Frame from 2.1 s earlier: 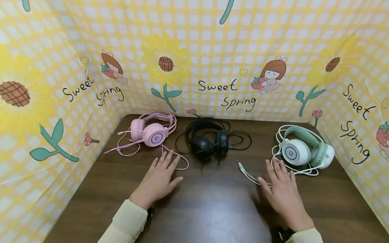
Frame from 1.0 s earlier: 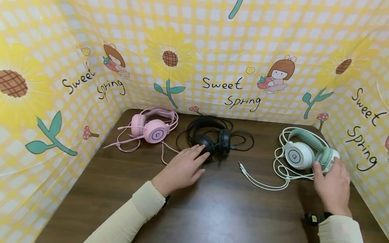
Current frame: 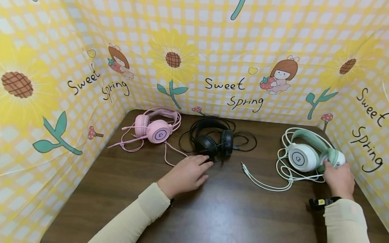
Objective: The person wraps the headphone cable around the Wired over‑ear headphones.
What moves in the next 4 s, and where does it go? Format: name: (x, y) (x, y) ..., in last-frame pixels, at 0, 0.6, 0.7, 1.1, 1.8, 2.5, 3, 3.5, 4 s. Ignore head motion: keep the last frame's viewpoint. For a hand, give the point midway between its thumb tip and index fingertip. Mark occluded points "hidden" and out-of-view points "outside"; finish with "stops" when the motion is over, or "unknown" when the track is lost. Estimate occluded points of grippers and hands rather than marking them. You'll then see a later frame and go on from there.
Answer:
mint green and white wired headphones: (312, 151) (309, 148) (306, 147) (294, 142) (274, 146) (250, 161) (239, 168) (232, 172) (232, 166)
left hand: (204, 168) (211, 169) (212, 168) (213, 165) (217, 152) (213, 134) (212, 138) (208, 143) (202, 142)
right hand: (326, 162) (324, 160) (321, 158) (312, 151) (294, 151) (272, 160) (260, 164) (252, 162) (256, 154)

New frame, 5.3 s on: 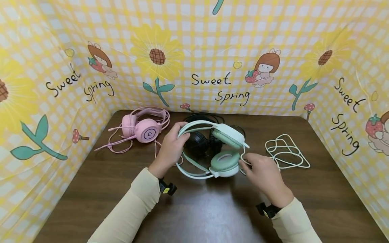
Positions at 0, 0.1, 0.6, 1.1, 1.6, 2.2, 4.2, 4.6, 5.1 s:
mint green and white wired headphones: (213, 150) (213, 151) (214, 157) (214, 174) (216, 186) (220, 190) (217, 138) (212, 133) (203, 129)
left hand: (183, 128) (184, 129) (192, 134) (202, 144) (203, 152) (204, 153) (176, 120) (171, 118) (164, 114)
right hand: (236, 164) (235, 164) (233, 168) (221, 180) (225, 186) (230, 173) unknown

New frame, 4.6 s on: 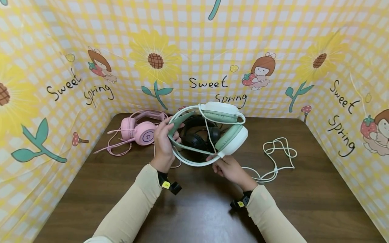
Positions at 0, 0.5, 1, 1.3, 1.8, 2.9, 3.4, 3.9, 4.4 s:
mint green and white wired headphones: (208, 134) (200, 131) (198, 135) (200, 140) (203, 147) (204, 172) (204, 179) (205, 180) (208, 185)
left hand: (169, 120) (162, 116) (163, 118) (167, 121) (176, 128) (188, 145) (190, 152) (189, 153) (187, 153)
right hand: (205, 159) (201, 167) (206, 175) (208, 176) (213, 178) (222, 176) (228, 169) (227, 159) (228, 153)

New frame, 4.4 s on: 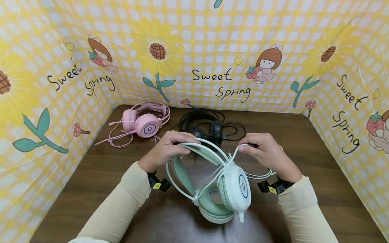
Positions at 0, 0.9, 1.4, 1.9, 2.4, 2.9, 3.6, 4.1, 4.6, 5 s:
mint green and white wired headphones: (210, 180) (216, 172) (220, 151) (213, 134) (203, 126) (195, 121) (196, 126) (203, 138) (205, 155) (205, 166)
left hand: (189, 147) (178, 136) (177, 126) (170, 118) (160, 113) (154, 111) (161, 111) (176, 122) (186, 133) (189, 141)
right hand: (231, 148) (218, 156) (214, 153) unknown

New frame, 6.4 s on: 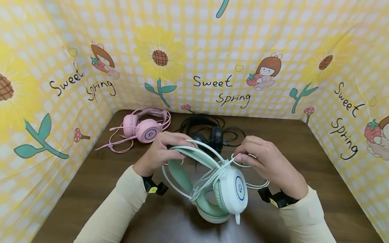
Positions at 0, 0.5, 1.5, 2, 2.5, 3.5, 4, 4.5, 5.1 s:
mint green and white wired headphones: (207, 180) (210, 182) (218, 176) (222, 156) (218, 146) (208, 132) (202, 129) (199, 128) (204, 132)
left hand: (184, 151) (184, 153) (178, 139) (178, 129) (176, 123) (168, 117) (164, 115) (162, 113) (167, 116)

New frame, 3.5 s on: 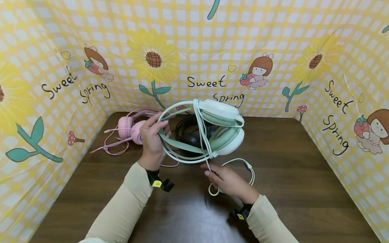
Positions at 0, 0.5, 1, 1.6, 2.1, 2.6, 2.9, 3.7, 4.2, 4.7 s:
mint green and white wired headphones: (202, 132) (196, 129) (193, 127) (197, 132) (205, 149) (205, 164) (205, 171) (206, 178) (205, 180) (209, 183)
left hand: (162, 117) (157, 115) (156, 114) (161, 117) (177, 127) (188, 142) (191, 147) (192, 158) (190, 160) (185, 156)
right hand: (197, 171) (200, 174) (212, 179) (220, 181) (221, 184) (227, 180) (232, 177) (237, 163) (240, 160) (235, 150)

